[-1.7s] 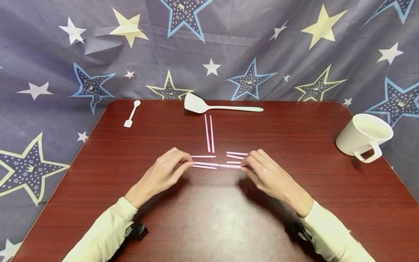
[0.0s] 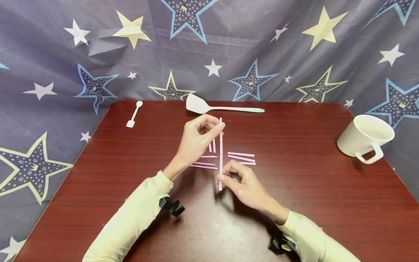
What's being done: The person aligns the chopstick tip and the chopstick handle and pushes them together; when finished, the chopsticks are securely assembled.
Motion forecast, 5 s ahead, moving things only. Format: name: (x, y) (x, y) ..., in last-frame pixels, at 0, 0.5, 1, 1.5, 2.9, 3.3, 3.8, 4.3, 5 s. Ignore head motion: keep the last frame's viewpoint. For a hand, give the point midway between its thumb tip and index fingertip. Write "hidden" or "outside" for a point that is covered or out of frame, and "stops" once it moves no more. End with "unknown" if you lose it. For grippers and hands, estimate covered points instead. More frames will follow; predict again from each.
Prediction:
pink chopstick tip: (221, 137) (221, 140) (218, 133) (215, 133) (223, 122) (222, 122) (220, 120) (221, 121) (220, 125)
pink chopstick handle: (221, 173) (221, 175) (220, 166) (217, 167) (225, 148) (224, 145) stops
left hand: (218, 126) (219, 129) (215, 119) (211, 118) (215, 109) (215, 109) (213, 110) (213, 111) (211, 115)
right hand: (215, 178) (216, 180) (215, 180) (214, 181) (223, 159) (222, 154) (220, 151) stops

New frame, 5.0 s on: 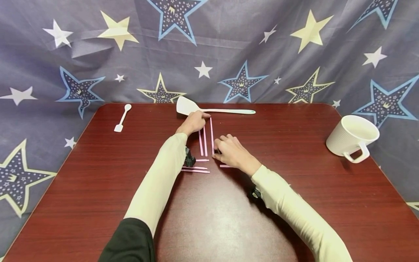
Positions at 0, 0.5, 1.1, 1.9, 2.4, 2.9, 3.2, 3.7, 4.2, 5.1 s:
pink chopstick handle: (227, 166) (227, 166) (227, 166) (227, 166) (227, 166) (227, 166) (227, 166) (229, 171) stops
left hand: (202, 117) (198, 116) (188, 143) (184, 169) (180, 171) stops
right hand: (211, 153) (216, 154) (232, 160) (238, 165) (234, 168) (232, 168) stops

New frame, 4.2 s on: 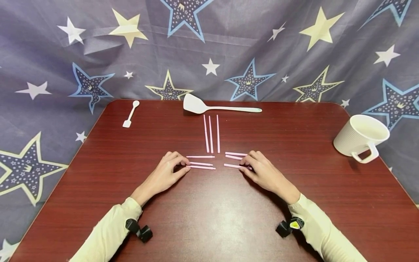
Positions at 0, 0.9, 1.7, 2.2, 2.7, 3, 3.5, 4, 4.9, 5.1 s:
pink chopstick tip: (202, 167) (202, 168) (202, 163) (202, 162) (201, 162) (201, 162) (202, 162) (200, 159) (204, 143) (213, 138)
pink chopstick handle: (237, 167) (237, 167) (232, 165) (232, 165) (232, 164) (231, 164) (231, 164) (231, 163) (222, 170) (218, 173)
left hand: (186, 167) (186, 167) (184, 163) (183, 162) (183, 162) (183, 162) (183, 161) (183, 159) (196, 131) (210, 123)
right hand: (237, 166) (236, 167) (234, 166) (235, 165) (234, 165) (234, 165) (235, 165) (235, 162) (218, 176) (213, 178)

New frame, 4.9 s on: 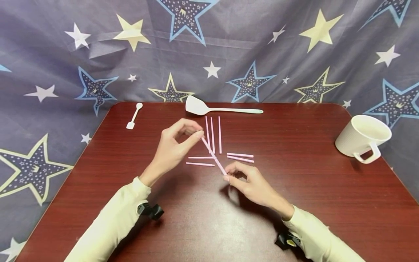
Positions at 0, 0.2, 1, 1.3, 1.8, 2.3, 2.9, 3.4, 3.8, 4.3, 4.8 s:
pink chopstick tip: (206, 143) (214, 138) (222, 135) (223, 135) (224, 135) (219, 130) (219, 131) (224, 125) (226, 119) (226, 119) (224, 123)
pink chopstick handle: (223, 170) (219, 172) (221, 171) (221, 172) (221, 170) (217, 164) (218, 164) (224, 154) (227, 145) stops
left hand: (198, 132) (211, 123) (220, 129) (221, 129) (222, 129) (217, 117) (218, 117) (217, 111) (219, 108) (219, 109) (216, 113)
right hand: (220, 176) (214, 178) (215, 175) (215, 175) (214, 173) (213, 176) (214, 175) (220, 165) (224, 155) (223, 149) (222, 151)

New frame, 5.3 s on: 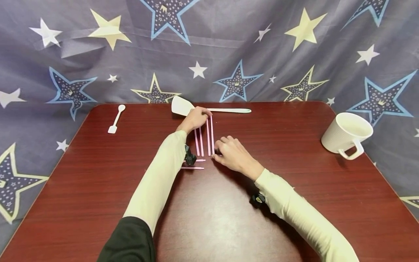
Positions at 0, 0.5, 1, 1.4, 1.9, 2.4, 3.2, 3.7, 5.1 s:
pink chopstick handle: (221, 169) (221, 169) (221, 169) (221, 169) (221, 169) (221, 169) (221, 169) (221, 170) (213, 176)
left hand: (204, 115) (205, 115) (204, 112) (199, 119) (186, 140) (173, 154) (175, 167) (175, 169) (173, 165)
right hand: (211, 153) (211, 153) (211, 152) (220, 152) (230, 157) (231, 160) stops

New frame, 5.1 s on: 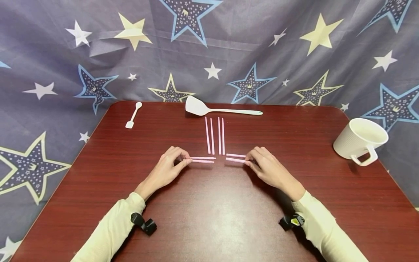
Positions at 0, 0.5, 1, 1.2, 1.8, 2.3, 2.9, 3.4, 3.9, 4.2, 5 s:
pink chopstick tip: (200, 161) (203, 158) (205, 157) (204, 157) (205, 158) (202, 145) (219, 137) (222, 138) (221, 138) (221, 136) (221, 129)
pink chopstick handle: (239, 161) (237, 160) (235, 160) (235, 159) (233, 161) (227, 165) (222, 171) (222, 173) (221, 173) (222, 169) (223, 160)
left hand: (187, 161) (188, 155) (189, 155) (189, 156) (190, 156) (191, 134) (215, 128) (219, 129) (218, 129) (219, 122) (219, 114)
right hand: (242, 161) (241, 160) (239, 160) (239, 161) (238, 162) (227, 170) (216, 179) (216, 179) (214, 178) (215, 176) (219, 174)

